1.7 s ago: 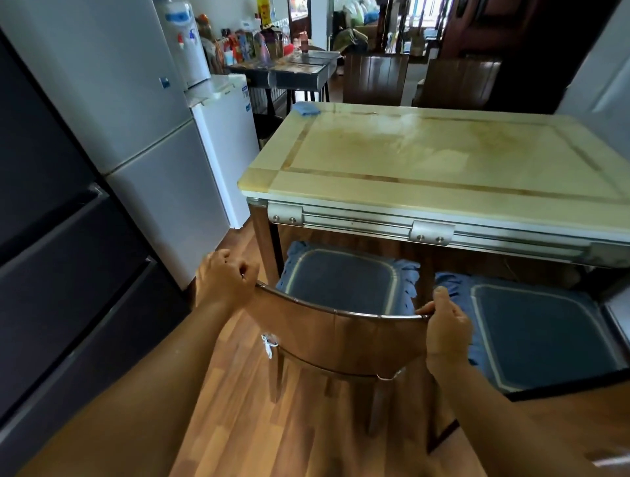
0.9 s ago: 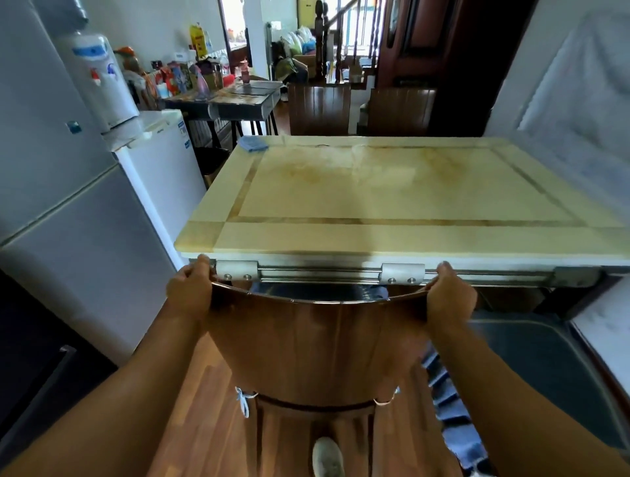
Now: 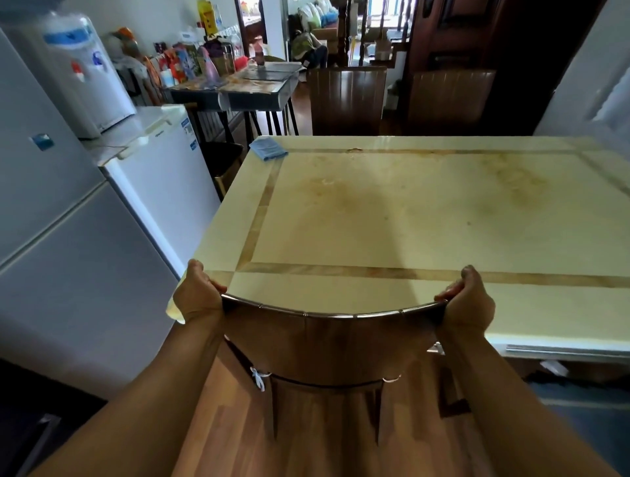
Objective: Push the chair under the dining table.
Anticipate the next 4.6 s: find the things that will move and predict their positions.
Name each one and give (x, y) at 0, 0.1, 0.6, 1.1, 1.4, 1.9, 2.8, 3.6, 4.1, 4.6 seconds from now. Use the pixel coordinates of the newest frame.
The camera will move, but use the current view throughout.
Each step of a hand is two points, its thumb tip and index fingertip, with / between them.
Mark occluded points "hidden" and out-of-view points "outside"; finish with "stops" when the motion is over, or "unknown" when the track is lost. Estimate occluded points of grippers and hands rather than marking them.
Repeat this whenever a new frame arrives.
wooden dining chair with blue cushion: (330, 349) (326, 350) (317, 359) (317, 366) (325, 361) stops
wooden dining chair with blue cushion: (586, 423) (586, 423) (586, 423) (586, 423) (586, 423) (586, 423) (586, 423) outside outside outside
left hand: (195, 264)/(217, 284) (192, 265)/(219, 284) (181, 278)/(214, 299) (194, 283)/(202, 299) (231, 300)/(205, 292) (359, 332)/(368, 337) outside outside unknown
right hand: (462, 266)/(446, 289) (457, 271)/(438, 294) (444, 291)/(420, 313) (448, 299)/(419, 316) (422, 298)/(443, 291) (502, 334)/(479, 338) outside unknown

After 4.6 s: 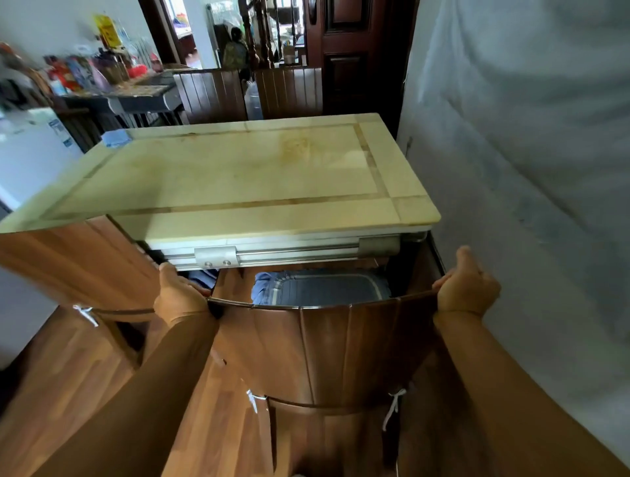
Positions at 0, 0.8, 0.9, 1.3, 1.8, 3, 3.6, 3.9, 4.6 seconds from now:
wooden dining chair with blue cushion: (325, 352) (305, 289) (302, 289) (300, 289) (297, 285) (297, 275) (303, 280) stops
left hand: (175, 271)/(188, 280) (185, 195)/(205, 206) (187, 196)/(207, 206) (189, 200)/(207, 208) (180, 198)/(193, 213) (208, 211)/(203, 204) (229, 195)/(219, 198) (283, 169)/(285, 174) (415, 108)/(418, 113)
right hand: (464, 248)/(444, 275) (388, 173)/(371, 193) (381, 174)/(365, 191) (364, 180)/(353, 196) (357, 182)/(346, 201) (347, 199)/(349, 198) (341, 186)/(352, 187) (346, 155)/(347, 160) (442, 106)/(432, 116)

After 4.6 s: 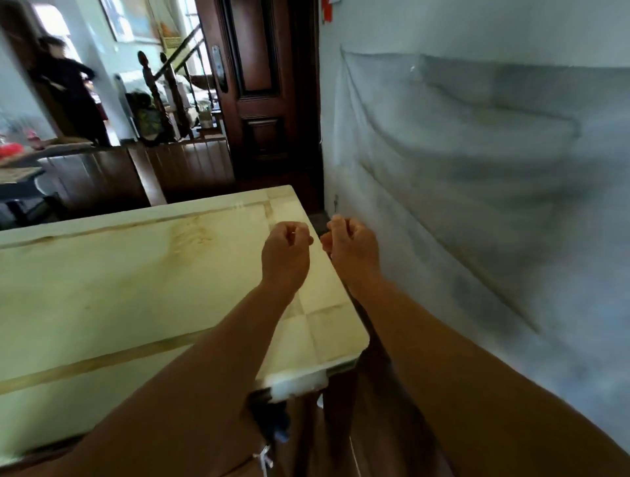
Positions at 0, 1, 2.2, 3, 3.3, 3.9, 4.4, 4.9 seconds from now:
wooden dining chair with blue cushion: (192, 170) (192, 170) (192, 170) (192, 170) (192, 170) (192, 170) (192, 170) (204, 166)
left hand: (301, 224)/(307, 228) (302, 142)/(306, 147) (242, 132)/(247, 134) (217, 116)/(219, 115) (199, 121)/(200, 121) (177, 132)/(174, 130) (197, 133)/(194, 135) (213, 138)/(212, 139)
right hand: (335, 216)/(327, 229) (344, 130)/(338, 138) (257, 122)/(253, 127) (222, 107)/(223, 112) (199, 109)/(201, 113) (159, 126)/(162, 128) (166, 135)/(166, 135) (157, 145)/(150, 147)

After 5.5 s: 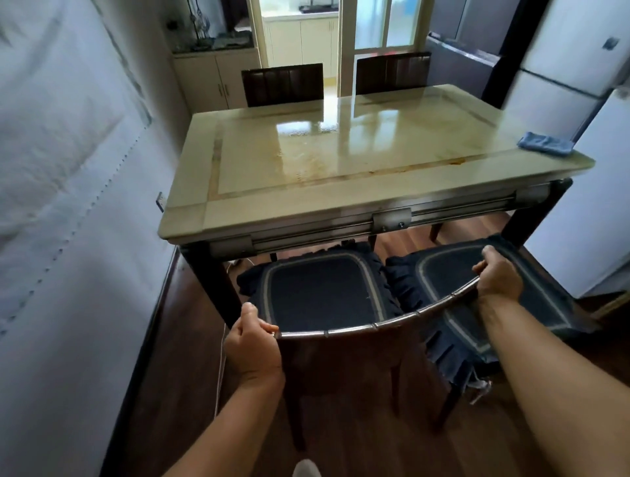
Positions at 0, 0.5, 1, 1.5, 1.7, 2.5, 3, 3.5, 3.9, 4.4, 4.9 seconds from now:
wooden dining chair with blue cushion: (354, 354) (334, 287) (326, 261) (319, 241) (313, 244) (303, 244) stops
wooden dining chair with blue cushion: (561, 320) (561, 320) (561, 320) (561, 320) (561, 320) (561, 320) (561, 320) (561, 320) (561, 320) (604, 339) (591, 343)
left hand: (244, 304)/(270, 327) (218, 210)/(236, 226) (223, 183)/(241, 198) (225, 183)/(239, 184) (219, 179)/(240, 191) (252, 181)/(222, 183) (383, 168)/(389, 175) (604, 218)/(616, 229) outside (624, 279)/outside (599, 275)/outside
right hand: (487, 248)/(471, 264) (435, 178)/(437, 188) (412, 154)/(414, 165) (386, 154)/(384, 163) (378, 162)/(379, 168) (372, 154)/(381, 158) (445, 151)/(436, 166) outside outside outside outside

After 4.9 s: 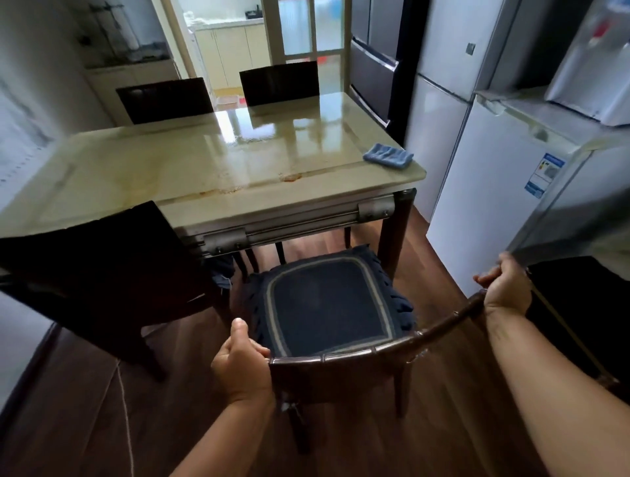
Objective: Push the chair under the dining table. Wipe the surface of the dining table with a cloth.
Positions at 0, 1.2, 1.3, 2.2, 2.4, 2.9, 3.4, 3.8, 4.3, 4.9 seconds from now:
wooden dining chair with blue cushion: (359, 369) (317, 260) (315, 260) (308, 250) stops
blue cloth: (388, 155) (388, 155) (388, 155) (388, 155) (388, 155) (388, 155) (388, 155) (388, 155) (384, 159) (360, 159)
left hand: (237, 320)/(259, 349) (192, 171)/(209, 178) (195, 174)/(211, 182) (211, 175)/(228, 184) (211, 177)/(226, 188) (237, 171)/(233, 181) (280, 133)/(279, 131) (335, 117)/(333, 116) (355, 143)/(354, 144) (346, 142)/(348, 141)
right hand: (501, 254)/(491, 268) (393, 138)/(385, 148) (388, 142)/(380, 151) (370, 144)/(365, 156) (371, 146)/(367, 156) (357, 150)/(366, 155) (313, 119)/(311, 113) (342, 108)/(332, 108) (372, 156)/(366, 152) (346, 159)/(339, 153)

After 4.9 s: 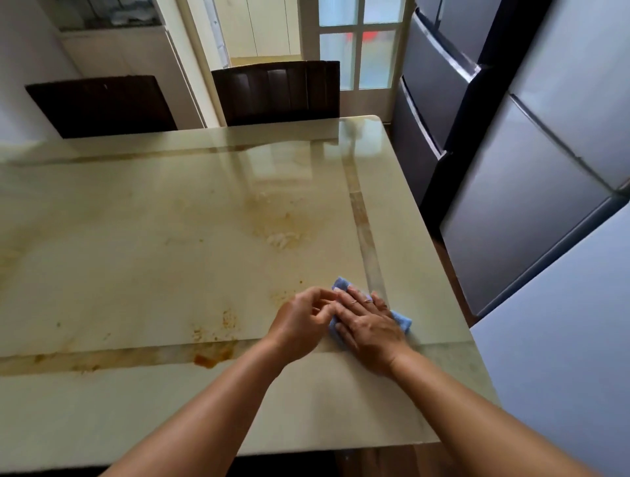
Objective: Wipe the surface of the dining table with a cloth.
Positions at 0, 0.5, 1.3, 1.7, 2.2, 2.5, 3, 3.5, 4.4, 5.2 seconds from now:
blue cloth: (366, 309) (356, 229) (304, 297) (262, 349) (236, 321) (273, 245) (269, 253) (320, 226) (182, 363) (119, 358)
left hand: (334, 304)/(340, 297) (287, 266)/(287, 249) (230, 353)/(217, 314) (192, 395)/(156, 343) (194, 390)/(160, 338) (194, 390)/(162, 336) (194, 393)/(162, 340) (219, 348)/(196, 311) (145, 394)/(126, 372) (43, 412)/(56, 373)
right hand: (334, 319)/(327, 292) (334, 225)/(337, 208) (277, 305)/(273, 276) (235, 370)/(226, 332) (208, 344)/(193, 318) (247, 253)/(246, 233) (248, 262)/(245, 239) (299, 219)/(317, 205) (151, 398)/(133, 364) (71, 391)/(61, 360)

